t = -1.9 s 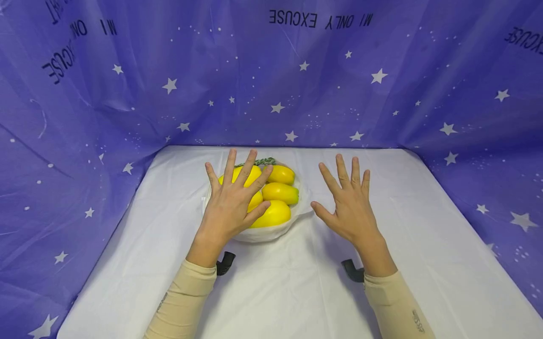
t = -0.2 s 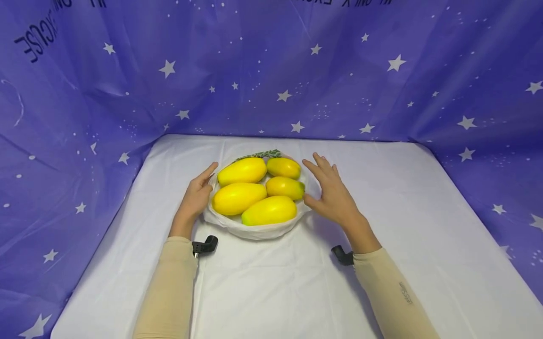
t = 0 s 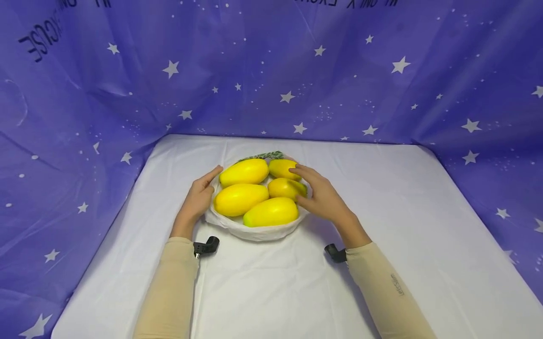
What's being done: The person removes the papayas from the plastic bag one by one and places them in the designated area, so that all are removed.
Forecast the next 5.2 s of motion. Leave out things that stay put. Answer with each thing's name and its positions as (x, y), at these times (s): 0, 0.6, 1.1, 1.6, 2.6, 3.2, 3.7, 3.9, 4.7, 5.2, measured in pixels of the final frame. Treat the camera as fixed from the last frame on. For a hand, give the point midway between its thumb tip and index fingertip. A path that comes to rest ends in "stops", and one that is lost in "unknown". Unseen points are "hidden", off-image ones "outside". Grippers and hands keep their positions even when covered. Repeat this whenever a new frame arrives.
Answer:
small yellow papaya: (287, 189) (285, 189) (303, 178) (338, 171) (357, 181) (360, 185) stops
right hand: (293, 184) (286, 191) (305, 179) (339, 171) (358, 177) (319, 165) (278, 186) (268, 196) (267, 220) (269, 218)

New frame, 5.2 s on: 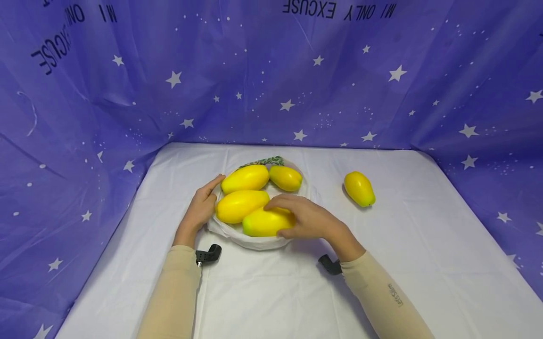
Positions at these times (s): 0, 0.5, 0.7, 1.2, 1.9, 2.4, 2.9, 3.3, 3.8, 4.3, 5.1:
large green-tipped yellow papaya: (271, 221) (283, 205) (294, 198) (325, 179) (363, 172) (386, 180) (392, 196) stops
right hand: (271, 223) (286, 207) (296, 199) (327, 180) (368, 171) (392, 175) (396, 190) (397, 190) (394, 173) (354, 161) (286, 172)

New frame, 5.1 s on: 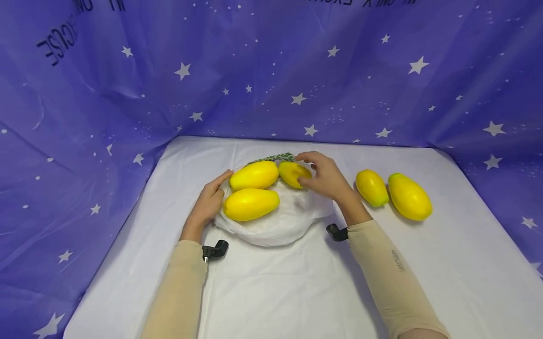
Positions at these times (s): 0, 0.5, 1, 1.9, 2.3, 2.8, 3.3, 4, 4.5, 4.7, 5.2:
small yellow papaya: (294, 175) (294, 176) (294, 177) (335, 165) (369, 159) (411, 162) (443, 177) (444, 203) stops
right hand: (296, 169) (291, 178) (292, 180) (335, 169) (369, 162) (412, 162) (444, 176) (448, 200) (444, 173) (420, 161) (354, 159)

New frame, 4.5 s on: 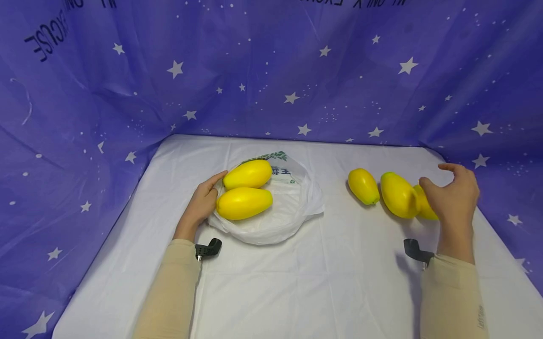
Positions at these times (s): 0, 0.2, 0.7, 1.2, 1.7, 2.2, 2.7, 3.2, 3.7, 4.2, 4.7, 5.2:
large yellow papaya: (244, 203) (244, 203) (244, 203) (244, 203) (244, 203) (243, 202) (245, 205) (269, 196) (301, 191) (340, 198) (365, 222) (387, 234)
right hand: (433, 171) (409, 159) (345, 158) (296, 170) (259, 189) (246, 206) (249, 209) (274, 202) (307, 197) (346, 206) (372, 227) (392, 238)

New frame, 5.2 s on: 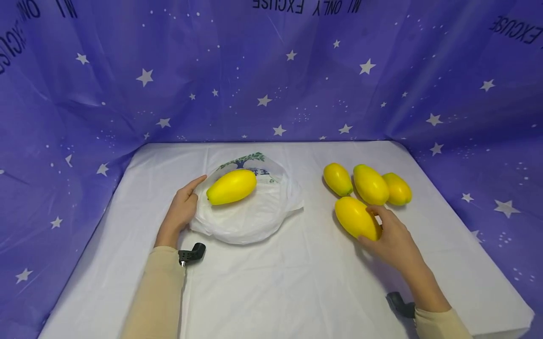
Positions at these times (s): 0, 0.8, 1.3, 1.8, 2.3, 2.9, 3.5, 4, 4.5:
large yellow papaya: (232, 186) (232, 186) (232, 186) (232, 186) (221, 187) (226, 189) (233, 190) (242, 197) (256, 191)
right hand: (363, 225) (333, 198) (287, 172) (247, 162) (228, 173) (222, 180) (230, 186) (240, 193) (256, 187)

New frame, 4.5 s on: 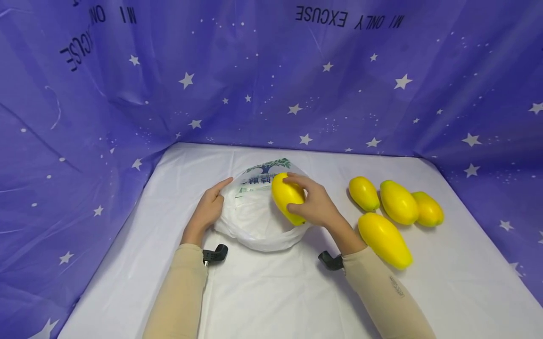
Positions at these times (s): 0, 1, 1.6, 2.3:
large yellow papaya: (289, 198) (355, 191) (405, 205) (432, 236)
right hand: (285, 194) (353, 187) (406, 199) (431, 224)

